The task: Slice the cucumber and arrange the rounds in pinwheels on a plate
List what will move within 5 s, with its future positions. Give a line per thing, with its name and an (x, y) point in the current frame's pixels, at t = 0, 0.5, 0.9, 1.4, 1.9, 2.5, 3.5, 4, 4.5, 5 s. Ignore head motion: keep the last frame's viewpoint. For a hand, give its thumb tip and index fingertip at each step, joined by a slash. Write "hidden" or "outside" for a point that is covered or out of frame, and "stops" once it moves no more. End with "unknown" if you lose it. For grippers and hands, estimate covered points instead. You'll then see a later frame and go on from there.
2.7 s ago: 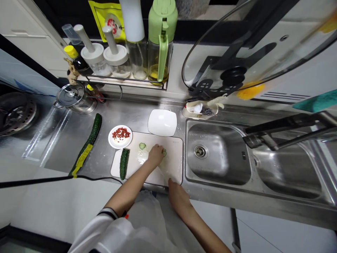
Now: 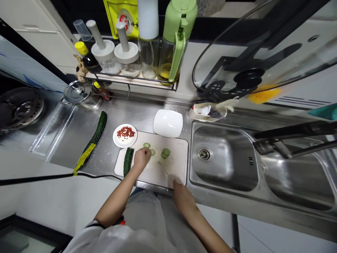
kitchen knife with black handle: (168, 176) (168, 176) (168, 176) (169, 177) (169, 176) (169, 176) (166, 171) (165, 169) (167, 173) (168, 174)
thin cucumber slice: (152, 153) (147, 146) (146, 146) (146, 146) (146, 146) (146, 146) (146, 146) (146, 146) (146, 146) hidden
thin cucumber slice: (166, 153) (166, 153) (166, 153) (166, 152) (166, 152) (166, 152) (156, 156) (156, 156) (155, 155) (147, 146)
left hand: (148, 152)/(150, 153) (143, 146)/(144, 144) (159, 149)/(158, 146) (164, 152)/(164, 150) (164, 152)/(165, 150) (165, 152)/(166, 151) (151, 155)/(154, 155) (151, 155)/(153, 154) (152, 155)/(153, 155) (143, 148)/(145, 148)
right hand: (181, 190)/(174, 186) (181, 190)/(174, 187) (181, 189)/(174, 186) (180, 188)/(174, 186) (180, 188)/(174, 186) (180, 188)/(174, 185) (176, 183)/(170, 178) (174, 179)/(169, 175) (180, 187)/(174, 182) (181, 190)/(174, 185)

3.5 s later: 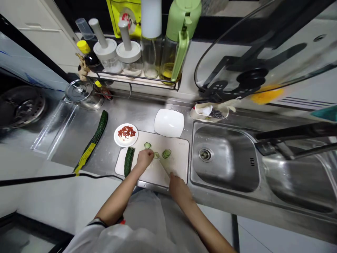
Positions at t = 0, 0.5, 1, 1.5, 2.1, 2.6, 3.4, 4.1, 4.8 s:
thin cucumber slice: (156, 155) (156, 156) (156, 155) (148, 146) stops
thin cucumber slice: (167, 153) (167, 153) (167, 153) (167, 153) (167, 153) (168, 152) (165, 152) (155, 157) (156, 158)
left hand: (152, 155)/(154, 155) (152, 154)/(154, 154) (152, 154)/(154, 155) (144, 148)/(146, 147) (160, 150)/(159, 149) (167, 153)/(165, 152) (163, 152)/(166, 150) (152, 154)/(154, 153) (153, 157)/(155, 156)
right hand: (176, 183)/(171, 178) (175, 179)/(169, 175) (181, 187)/(175, 182) (182, 190)/(175, 185) (181, 189)/(174, 184) (180, 188)/(174, 184) (181, 189)/(175, 183) (182, 188)/(175, 184) (181, 183)/(175, 180)

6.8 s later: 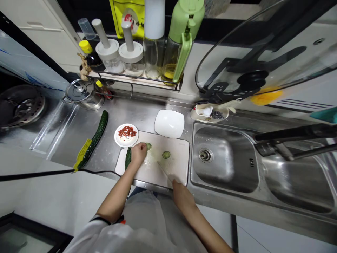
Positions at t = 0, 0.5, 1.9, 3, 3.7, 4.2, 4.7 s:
thin cucumber slice: (166, 155) (166, 155) (160, 155) (156, 157) (155, 155) (148, 146) (148, 146)
left hand: (145, 147)/(147, 147) (149, 146)/(150, 143) (157, 153)/(159, 153) (152, 155)/(153, 157) (151, 155)/(153, 156) (144, 145)/(144, 142) (165, 155)/(166, 153)
right hand: (180, 189)/(174, 186) (180, 189)/(174, 187) (180, 189)/(173, 185) (174, 181)/(169, 177) (181, 193)/(174, 189) stops

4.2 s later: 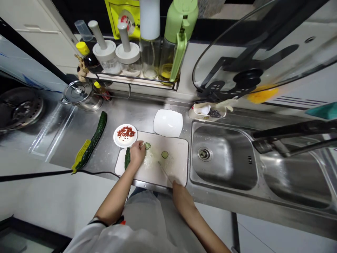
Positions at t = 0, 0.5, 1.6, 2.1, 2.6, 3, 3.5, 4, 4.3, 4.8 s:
kitchen knife with black handle: (168, 176) (169, 178) (169, 174) (167, 168) (166, 167) (166, 167) (167, 173) (169, 173) (168, 173) (185, 163)
thin cucumber slice: (165, 155) (165, 154) (160, 155) (157, 156) (158, 156) (157, 155) (158, 156) (148, 146) stops
left hand: (143, 145)/(143, 142) (165, 154)/(165, 153) (156, 154)/(158, 155) (154, 155)/(155, 156) (154, 155)/(155, 155) (154, 154)/(155, 156) (154, 155)/(155, 155) (144, 146)/(145, 147) (143, 146)/(142, 143) (146, 155)/(144, 149)
right hand: (180, 191)/(173, 189) (180, 190)/(173, 188) (180, 190)/(174, 185) (176, 182)/(170, 172) (175, 181)/(169, 173) (174, 179)/(169, 171) (179, 189)/(172, 183) (179, 190)/(172, 181) (179, 190)/(173, 180) (181, 177)/(183, 167)

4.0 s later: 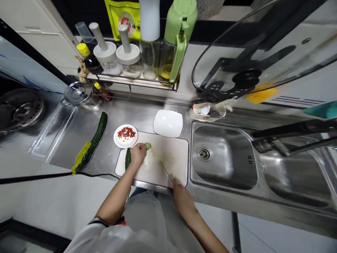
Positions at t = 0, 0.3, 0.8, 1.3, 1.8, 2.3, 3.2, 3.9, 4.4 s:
kitchen knife with black handle: (169, 174) (169, 173) (186, 163) (184, 163) (184, 168) stops
white squarish plate: (168, 123) (168, 123) (168, 123) (168, 123) (168, 123) (170, 124) (170, 139) (165, 153) (165, 152)
left hand: (144, 147)/(145, 147) (143, 147)/(143, 144) (147, 155)/(145, 149) (147, 156)/(145, 150) (154, 145)/(150, 140) (159, 130)/(155, 129) (156, 147)/(154, 148) (152, 161)/(150, 161) (146, 153)/(145, 150)
right hand: (180, 190)/(173, 182) (180, 190)/(173, 181) (182, 178)/(183, 167) (181, 176)/(181, 166) (183, 162)/(186, 154) (184, 135)/(181, 133) (185, 150)/(184, 147) (176, 163)/(180, 162) (176, 163)/(180, 162)

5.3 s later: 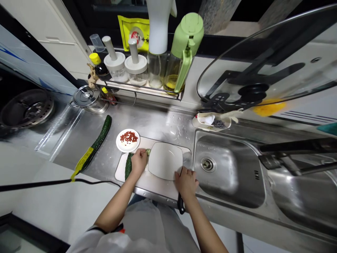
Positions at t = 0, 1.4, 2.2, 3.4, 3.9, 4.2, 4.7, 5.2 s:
thin cucumber slice: (148, 152) (165, 168) (168, 152) stops
left hand: (145, 153)/(146, 152) (166, 165)/(163, 167) (166, 148)/(167, 147) (166, 146)/(166, 145) (151, 147)/(154, 144) (143, 154)/(144, 149) (146, 153)/(148, 149) (145, 153)/(147, 152)
right hand: (178, 173)/(182, 170) (168, 169)/(166, 170) (172, 154)/(171, 153) (170, 157)/(169, 154) (172, 162)/(171, 158) (172, 169)/(170, 165) (172, 172)/(169, 168) (171, 172)/(168, 169)

